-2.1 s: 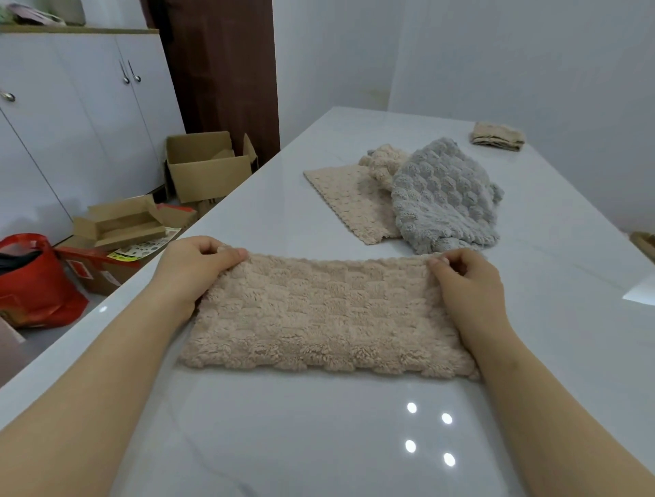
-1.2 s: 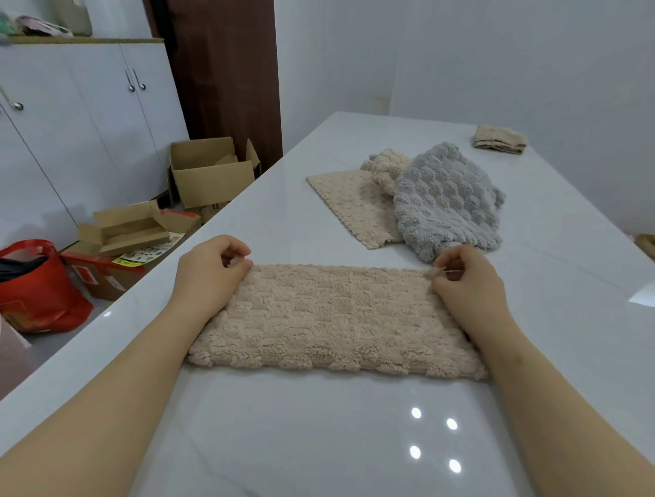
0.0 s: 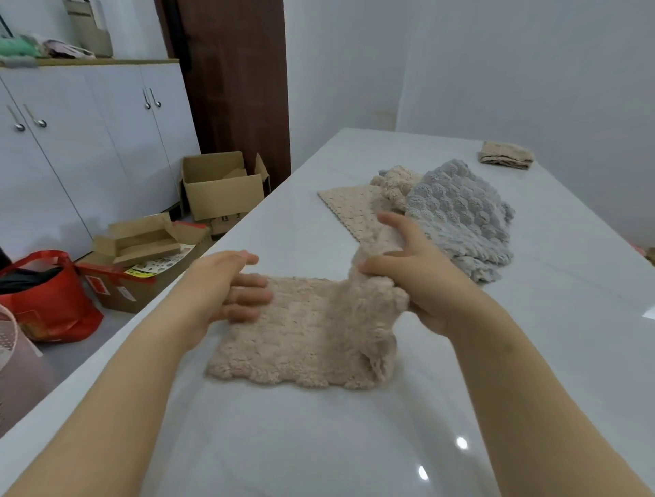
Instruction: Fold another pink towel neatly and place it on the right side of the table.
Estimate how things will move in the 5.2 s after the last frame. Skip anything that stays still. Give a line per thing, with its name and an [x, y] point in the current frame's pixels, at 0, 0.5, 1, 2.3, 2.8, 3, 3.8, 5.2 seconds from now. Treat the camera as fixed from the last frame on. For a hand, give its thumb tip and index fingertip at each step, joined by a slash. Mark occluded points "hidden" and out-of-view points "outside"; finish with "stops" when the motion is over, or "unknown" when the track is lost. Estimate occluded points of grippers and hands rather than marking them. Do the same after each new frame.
pink textured towel: [322, 328] [308, 330] [294, 326] [291, 321] [291, 323] [293, 321] [301, 329] [619, 420]
left hand: [248, 248]/[261, 257] [297, 298]/[291, 266] [259, 301]/[262, 279] [273, 294]/[250, 267] [274, 309]/[244, 299] [277, 302]/[247, 270] [271, 310]/[242, 271] [647, 407]/[560, 422]
right hand: [358, 264]/[366, 211] [343, 257]/[340, 246] [330, 279]/[331, 259] [294, 316]/[298, 284] [311, 319]/[342, 315] [315, 318]/[342, 327] [335, 326]/[341, 312] outside/[645, 371]

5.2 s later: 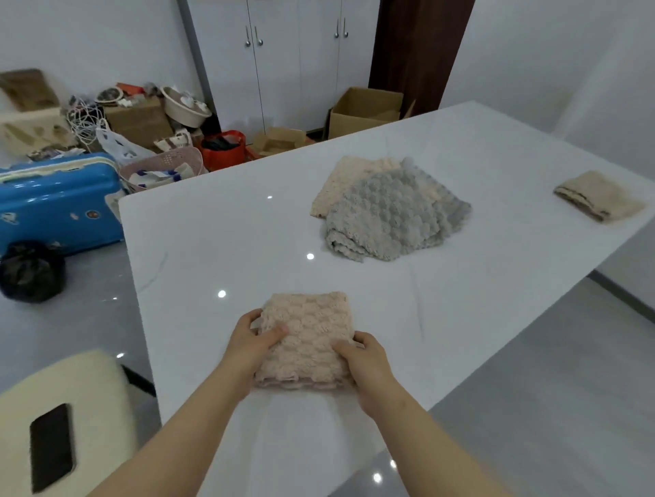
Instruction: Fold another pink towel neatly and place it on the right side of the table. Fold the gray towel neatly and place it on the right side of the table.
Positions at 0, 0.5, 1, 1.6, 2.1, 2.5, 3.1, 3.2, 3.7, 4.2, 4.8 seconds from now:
pink textured towel: [305, 340] [422, 317] [491, 257] [500, 256] [517, 259] stops
left hand: [288, 322]/[267, 309] [407, 298]/[383, 292] [487, 246]/[471, 235] [491, 257]/[468, 250] [499, 264]/[473, 261] [464, 269]/[463, 261] [395, 308]/[397, 299] [392, 318]/[394, 309] [254, 322]/[258, 313] [253, 276]/[260, 273] [334, 227]/[349, 198]
right hand: [332, 342]/[337, 334] [457, 313]/[448, 306] [523, 248]/[517, 242] [530, 248]/[518, 242] [541, 237]/[526, 228] [493, 247]/[486, 245] [422, 302]/[418, 303] [416, 316]/[410, 317] [289, 323]/[286, 317] [295, 300]/[302, 291] [340, 245]/[356, 237]

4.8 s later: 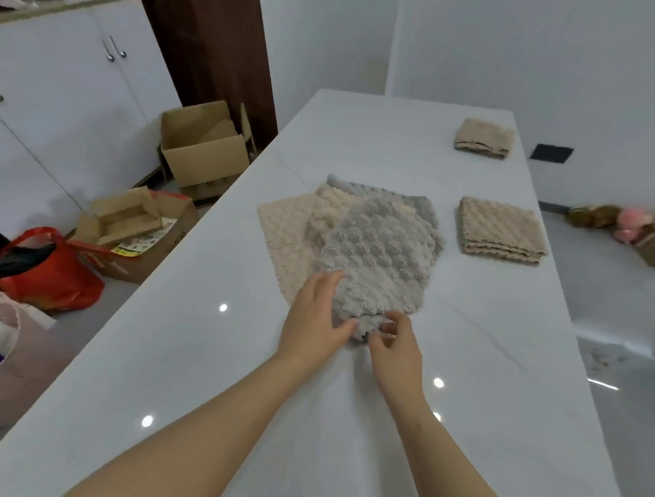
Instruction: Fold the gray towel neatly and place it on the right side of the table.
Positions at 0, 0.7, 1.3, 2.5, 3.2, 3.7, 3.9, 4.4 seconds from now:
gray textured towel: [377, 264] [348, 295] [319, 375] [273, 367] [261, 370] [276, 364] [274, 360] [282, 347]
left hand: [356, 316]/[346, 271] [299, 294]/[305, 308] [265, 365]/[271, 360] [221, 357]/[222, 347] [222, 385]/[239, 364] [232, 367]/[240, 361] [234, 396]/[231, 368] [240, 384]/[255, 372]
right hand: [375, 332]/[382, 309] [396, 358]/[412, 343] [352, 408]/[356, 392] [314, 388]/[309, 390] [284, 398]/[283, 401] [237, 443]/[254, 419] [262, 424]/[266, 382] [291, 412]/[282, 403]

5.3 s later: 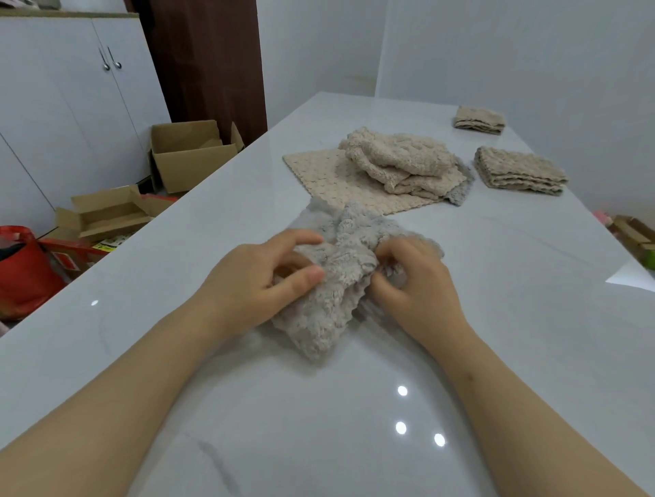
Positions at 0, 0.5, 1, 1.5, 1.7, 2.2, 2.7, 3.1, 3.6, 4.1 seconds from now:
gray textured towel: [341, 272] [359, 326] [350, 338] [343, 337] [341, 337] [351, 317] [349, 313] [359, 301] [367, 279] [363, 276]
left hand: [322, 271]/[334, 237] [305, 258]/[296, 265] [277, 258]/[290, 244] [263, 236]/[250, 209] [271, 250]/[272, 218] [263, 237]/[270, 224] [307, 275]/[301, 240] [308, 278]/[315, 274] [317, 281]/[321, 272] [324, 307]/[335, 268]
right hand: [373, 270]/[372, 264] [395, 290]/[400, 303] [413, 275]/[395, 248] [385, 248]/[385, 242] [353, 283]/[363, 260] [431, 225]/[417, 225] [399, 258]/[398, 242] [334, 346]/[342, 340] [364, 309]/[358, 297] [352, 340]/[365, 304]

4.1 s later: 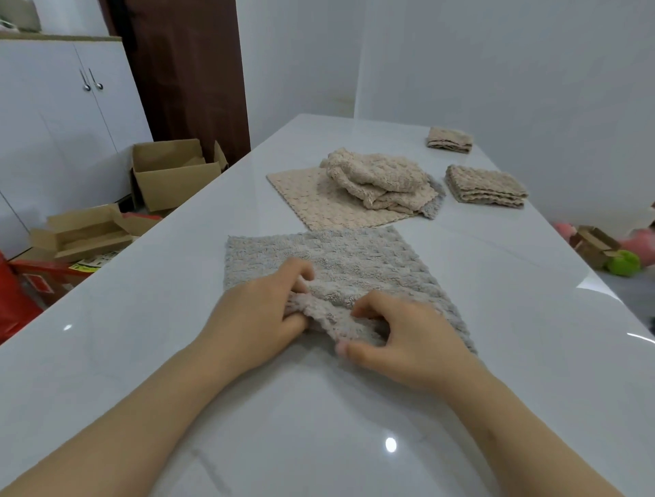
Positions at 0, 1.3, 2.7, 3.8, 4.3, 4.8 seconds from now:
gray textured towel: [343, 285] [329, 317] [325, 302] [320, 302] [314, 296] [314, 296]
left hand: [308, 315]/[317, 278] [229, 258]/[235, 273] [236, 247]/[230, 247] [233, 241]/[237, 248] [216, 229]/[217, 234] [219, 233]/[217, 234]
right hand: [334, 344]/[346, 311] [414, 290]/[423, 304] [408, 263]/[415, 257] [398, 254]/[400, 258] [412, 253]/[404, 247] [416, 252]/[405, 250]

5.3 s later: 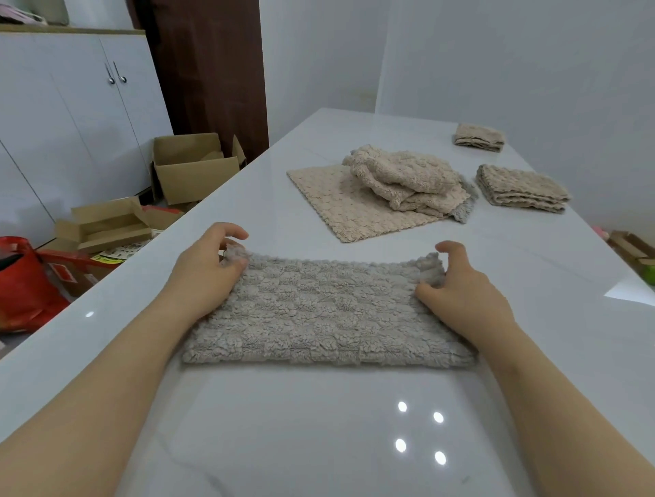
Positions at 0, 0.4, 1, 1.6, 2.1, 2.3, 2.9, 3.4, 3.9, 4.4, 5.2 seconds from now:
gray textured towel: [332, 312] [344, 300] [341, 297] [322, 294] [294, 293] [274, 290] [283, 294] [278, 296] [282, 295] [278, 302] [502, 386]
left hand: [242, 251]/[247, 231] [273, 246]/[280, 217] [329, 310]/[321, 264] [262, 209]/[284, 233] [274, 266]/[271, 232] [241, 262]/[235, 223] [277, 267]/[271, 230] [276, 284]/[271, 254] [274, 288]/[222, 241] [261, 291]/[205, 272] [479, 390]/[456, 392]
right hand: [420, 284]/[430, 246] [422, 268]/[438, 236] [420, 279]/[432, 248] [366, 224]/[377, 191] [342, 220]/[342, 219] [330, 241]/[329, 236] [288, 267]/[292, 238] [279, 285]/[293, 257] [297, 278]/[331, 248] [303, 298]/[327, 291] [527, 367]/[526, 347]

